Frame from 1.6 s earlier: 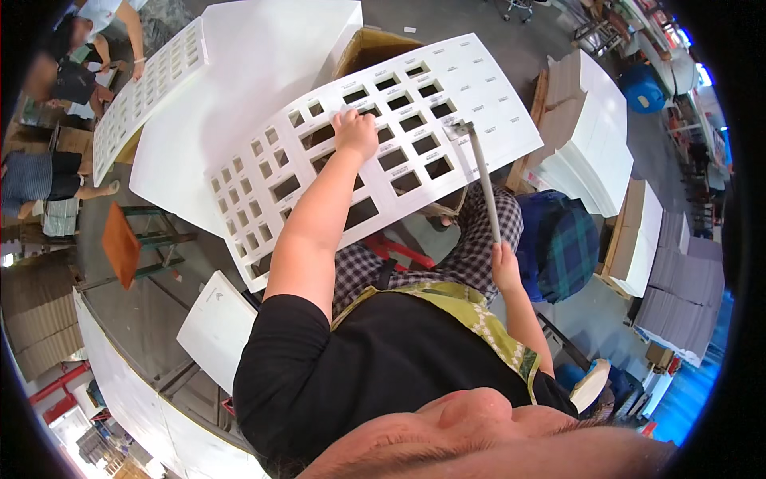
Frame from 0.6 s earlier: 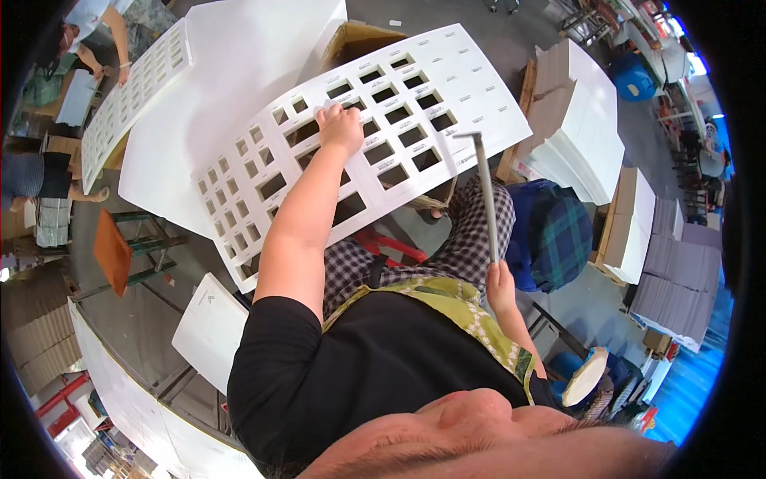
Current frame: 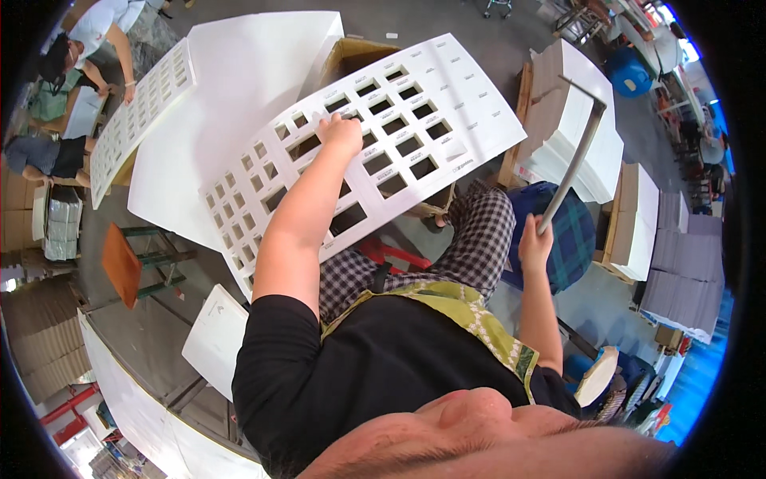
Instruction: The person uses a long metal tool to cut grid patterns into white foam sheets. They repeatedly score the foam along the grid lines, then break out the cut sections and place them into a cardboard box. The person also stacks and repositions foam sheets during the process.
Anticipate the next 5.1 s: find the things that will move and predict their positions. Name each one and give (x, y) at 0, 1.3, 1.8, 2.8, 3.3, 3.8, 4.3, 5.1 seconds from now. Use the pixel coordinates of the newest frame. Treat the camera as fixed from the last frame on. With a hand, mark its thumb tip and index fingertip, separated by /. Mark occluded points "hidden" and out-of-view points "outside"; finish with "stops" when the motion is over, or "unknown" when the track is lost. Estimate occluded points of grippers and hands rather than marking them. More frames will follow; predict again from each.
white sheet with rectangular cutouts: (349, 162) (345, 154) (347, 150) (353, 155) (357, 142) (350, 147) (345, 154) (346, 159)
long metal pick tool: (574, 165) (546, 114) (549, 110) (506, 197) (529, 188) (518, 185) (516, 184) (535, 162)
left hand: (357, 139)/(352, 132) (307, 113)/(289, 115) (386, 92)/(384, 89) (392, 89)/(385, 85) (408, 137)/(425, 126) (414, 147)/(421, 136) (442, 157)/(426, 136) (437, 143)/(425, 138)
right hand: (530, 217)/(531, 225) (505, 133)/(512, 140) (521, 141)/(519, 149) (505, 261)/(503, 269) (520, 251)/(510, 261) (511, 249)/(502, 258) (509, 248)/(502, 258) (517, 214)/(516, 220)

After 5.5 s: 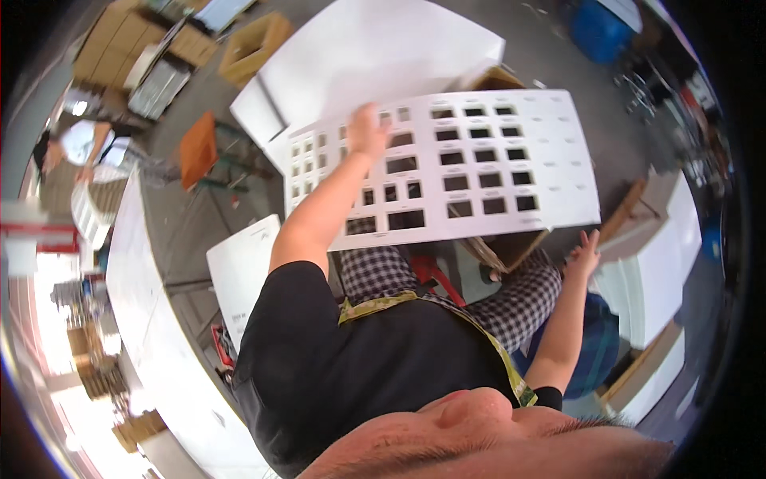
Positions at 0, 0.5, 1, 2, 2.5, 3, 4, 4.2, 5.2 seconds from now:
white sheet with rectangular cutouts: (431, 165) (422, 177) (406, 186) (412, 197) (420, 187) (417, 196) (420, 188) (419, 189) (414, 205)
long metal pick tool: (616, 241) (625, 220) (632, 216) (610, 213) (618, 198) (525, 163) (537, 178) (525, 174) (521, 170)
left hand: (387, 122)/(375, 103) (290, 184)/(293, 201) (240, 184)/(244, 198) (474, 104)/(469, 95) (483, 101)/(469, 112) (483, 101)/(473, 112) (479, 103)/(468, 110) (481, 106)/(470, 113) (485, 103)/(473, 114)
right hand: (595, 232)/(591, 237) (593, 214)/(591, 222) (592, 212)/(594, 219) (569, 215)/(575, 226) (579, 242)/(572, 245) (521, 237)/(520, 244) (523, 251)/(517, 250) (519, 247)/(514, 247) (513, 245)/(511, 252)

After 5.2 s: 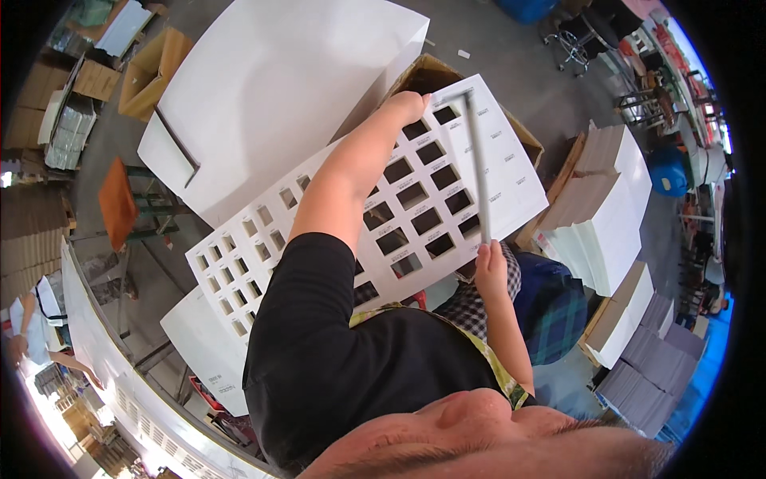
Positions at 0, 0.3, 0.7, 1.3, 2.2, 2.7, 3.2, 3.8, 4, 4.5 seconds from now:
white sheet with rectangular cutouts: (365, 216) (371, 206) stops
long metal pick tool: (480, 165) (521, 154) (555, 164) (519, 154) (493, 160) (514, 155) (493, 159) (529, 213) (490, 188) (543, 201)
left hand: (429, 94)/(414, 106) (438, 100)/(420, 97) (437, 111)/(424, 102) (438, 109)/(423, 101) unknown
right hand: (484, 244)/(481, 250) (511, 230)/(507, 239) (514, 233)/(512, 236) (507, 229)/(507, 231) (504, 220)/(508, 226) (509, 223)/(512, 229) (509, 218)/(514, 225) (500, 277)/(501, 279) (493, 267)/(495, 271) (508, 276)/(506, 277)

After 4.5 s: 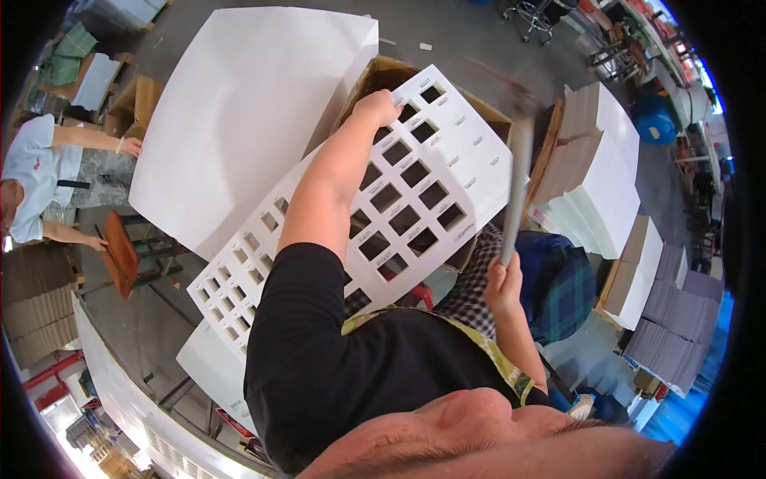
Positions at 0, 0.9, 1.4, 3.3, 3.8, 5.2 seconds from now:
long metal pick tool: (519, 180) (480, 165) (506, 158) (559, 240) (532, 232) (543, 235)
left hand: (400, 109)/(387, 104) (416, 129)/(406, 126) (417, 126)/(405, 124) (417, 128)/(406, 124) (419, 127)/(408, 118) (421, 154)/(422, 155)
right hand: (496, 261)/(494, 263) (492, 233)/(495, 237) (500, 233)/(500, 239) (503, 295)/(501, 289) (510, 301)/(507, 301) (507, 306)/(506, 308)

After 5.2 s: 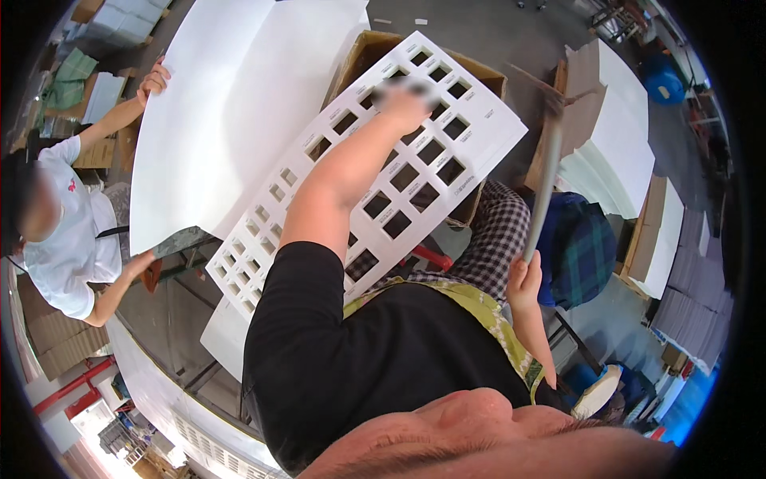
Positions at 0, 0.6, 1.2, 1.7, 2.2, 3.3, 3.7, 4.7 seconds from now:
long metal pick tool: (547, 182) (529, 195) (521, 200) (514, 202) (565, 209) (516, 161) (521, 152) (552, 177)
right hand: (517, 258)/(517, 261) (521, 271)/(519, 275) (518, 267)/(518, 274) (513, 273)/(515, 274) (524, 274)/(523, 275) (516, 224)/(516, 229) (516, 225)/(517, 229) (529, 245)/(529, 249)

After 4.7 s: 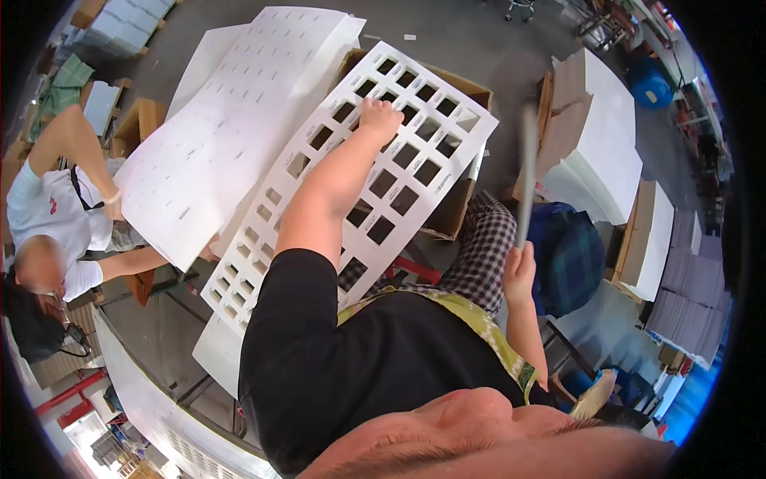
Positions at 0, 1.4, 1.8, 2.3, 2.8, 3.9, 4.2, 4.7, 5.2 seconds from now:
white sheet with rectangular cutouts: (345, 186) (356, 179) (357, 180) (353, 177) (352, 177) (348, 175) (349, 172) (344, 178) (336, 202)
long metal pick tool: (528, 177) (607, 267) (582, 272) (587, 267) (591, 259) (591, 259) (591, 259) (591, 259) hidden
left hand: (393, 121)/(393, 123) (458, 116)/(471, 107) (455, 114)/(463, 106) (467, 108)/(470, 104) (468, 115)/(472, 113) (477, 110)/(483, 103) (474, 105)/(481, 97) (477, 100)/(482, 93) (489, 108)/(489, 102)
right hand: (512, 248)/(512, 253) (571, 299)/(566, 304) (550, 311)/(552, 316) (560, 299)/(571, 302) (497, 134)/(493, 140) (485, 105)/(478, 100) (485, 101)/(479, 99) (493, 98)/(487, 93) (483, 85)/(480, 98)

